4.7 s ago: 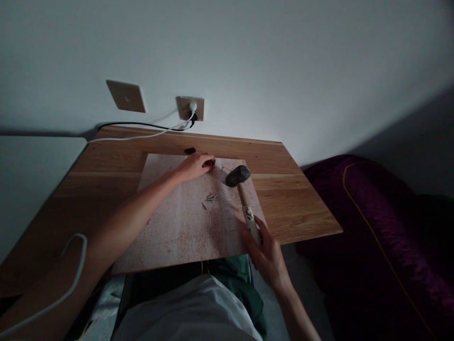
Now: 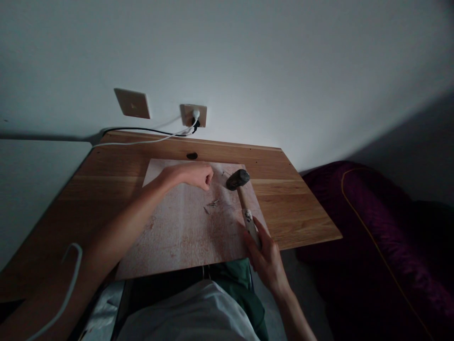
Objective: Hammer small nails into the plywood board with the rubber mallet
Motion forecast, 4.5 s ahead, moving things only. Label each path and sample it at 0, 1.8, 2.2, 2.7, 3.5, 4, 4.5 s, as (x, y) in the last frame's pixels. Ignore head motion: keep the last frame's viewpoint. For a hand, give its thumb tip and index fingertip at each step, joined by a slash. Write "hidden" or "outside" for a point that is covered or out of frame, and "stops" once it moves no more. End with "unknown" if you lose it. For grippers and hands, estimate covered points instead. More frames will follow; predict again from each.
rubber mallet with wooden handle: (243, 201) (243, 201) (243, 201) (242, 201) (223, 178) (218, 183) (223, 179)
small metal nail: (210, 186) (208, 171) (209, 173) (208, 172) stops
left hand: (202, 187)/(204, 188) (204, 173)/(205, 172) (207, 174)/(206, 170) (205, 174)/(207, 173) (207, 177)/(204, 172) (207, 180)/(207, 170) (206, 179)/(206, 169)
right hand: (245, 230)/(246, 217) (245, 229)/(247, 217) (245, 230)/(247, 218) (245, 230)/(245, 217) (227, 208)/(229, 194) stops

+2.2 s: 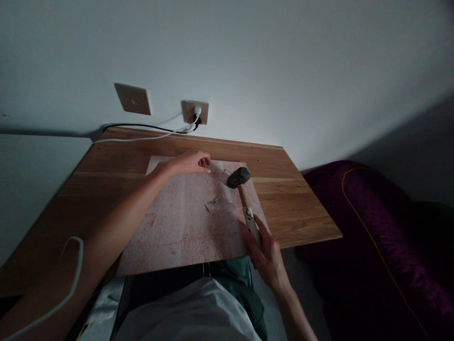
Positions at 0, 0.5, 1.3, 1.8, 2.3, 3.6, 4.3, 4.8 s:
rubber mallet with wooden handle: (244, 199) (243, 199) (224, 176) (220, 181) (224, 177) (249, 202) stops
small metal nail: hidden hidden hidden hidden hidden (221, 197) (210, 183) (208, 182)
left hand: (208, 172)/(208, 168) (207, 172)/(208, 170) (208, 175)/(205, 170) (208, 178)/(208, 168) (207, 177)/(208, 167) (214, 197)/(219, 201) (200, 185)/(206, 187) (202, 187)/(204, 185)
right hand: (246, 228)/(248, 216) (246, 228)/(246, 215) (229, 206)/(231, 192) (227, 209)/(228, 194) (229, 207)/(231, 192) (253, 233)/(254, 218) stops

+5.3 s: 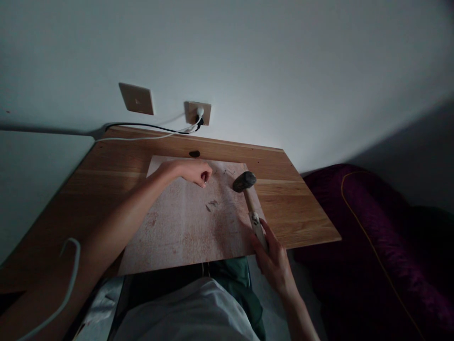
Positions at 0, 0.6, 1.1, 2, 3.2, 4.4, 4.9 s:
small metal nail: (206, 182) (205, 179) (203, 171) stops
left hand: (203, 186)/(204, 184) (201, 182)/(202, 179) (200, 173)/(203, 171) (197, 168)/(199, 168) (199, 168)/(198, 168) (199, 170)/(198, 168) (199, 172)/(199, 170)

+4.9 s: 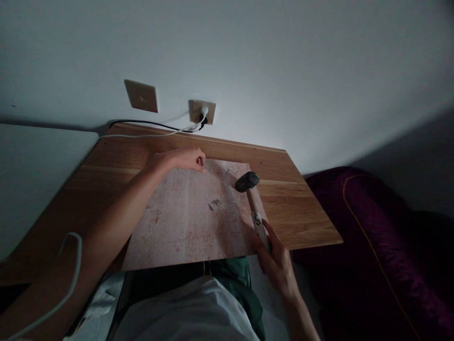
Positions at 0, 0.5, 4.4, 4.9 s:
rubber mallet with wooden handle: (253, 203) (239, 186) (246, 198) (246, 197)
small metal nail: hidden hidden (218, 194) (194, 163)
left hand: (201, 171)/(202, 169) (202, 171)/(200, 169) (212, 192)/(214, 195) (192, 166)/(197, 164)
right hand: (256, 233)/(257, 220) (240, 217)/(242, 201) (248, 225)/(248, 214) (247, 225)/(247, 214)

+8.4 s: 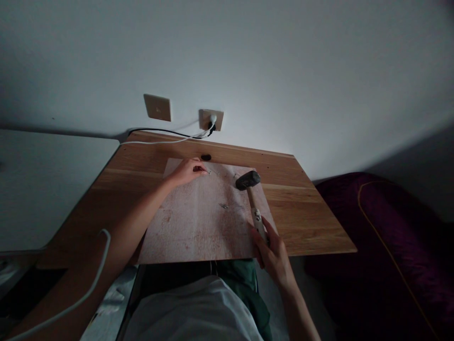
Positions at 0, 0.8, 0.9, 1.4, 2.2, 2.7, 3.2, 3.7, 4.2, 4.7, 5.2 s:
rubber mallet with wooden handle: (253, 202) (239, 194) (232, 188) (227, 179) (226, 180) (227, 185) (243, 198) stops
small metal nail: hidden hidden hidden hidden hidden hidden hidden hidden (220, 187) (198, 167) (195, 169)
left hand: (206, 173)/(206, 173) (203, 174)/(204, 172) (204, 176)/(206, 167) (205, 174)/(203, 172) (203, 173)/(203, 173) (208, 181)/(208, 161) (221, 199)/(226, 200) (224, 205)/(227, 208) (218, 187)/(223, 187) (198, 166)/(199, 166) (193, 169)/(193, 171)
right hand: (253, 227)/(254, 218) (243, 214)/(244, 216) (235, 208)/(237, 211) (230, 198)/(233, 203) (229, 199)/(230, 203) (231, 205)/(232, 208) (248, 217)/(245, 220) stops

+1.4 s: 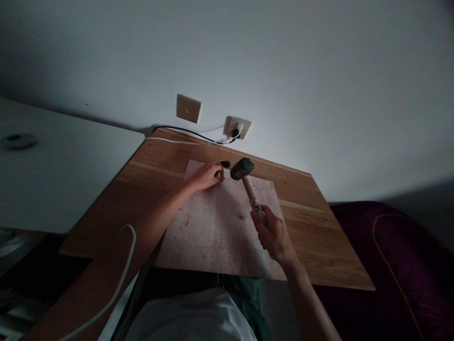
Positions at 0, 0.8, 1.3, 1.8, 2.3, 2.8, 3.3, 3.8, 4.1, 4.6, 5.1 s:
rubber mallet with wooden handle: (250, 190) (249, 192) (248, 197) (263, 212) stops
small metal nail: hidden hidden hidden hidden hidden (241, 198) (220, 173) (215, 174) stops
left hand: (223, 181)/(222, 178) (221, 179)/(222, 179) (226, 188)/(228, 168) (240, 209)/(245, 211) (242, 217)/(245, 220) (240, 197)/(243, 198) (220, 172)/(221, 172) (213, 174)/(213, 176) (212, 176)/(212, 178) (212, 176)/(213, 179) (215, 178)/(216, 171)
right hand: (252, 211)/(252, 216) (252, 212)/(250, 216) (253, 219)/(250, 221) (268, 234)/(261, 235) stops

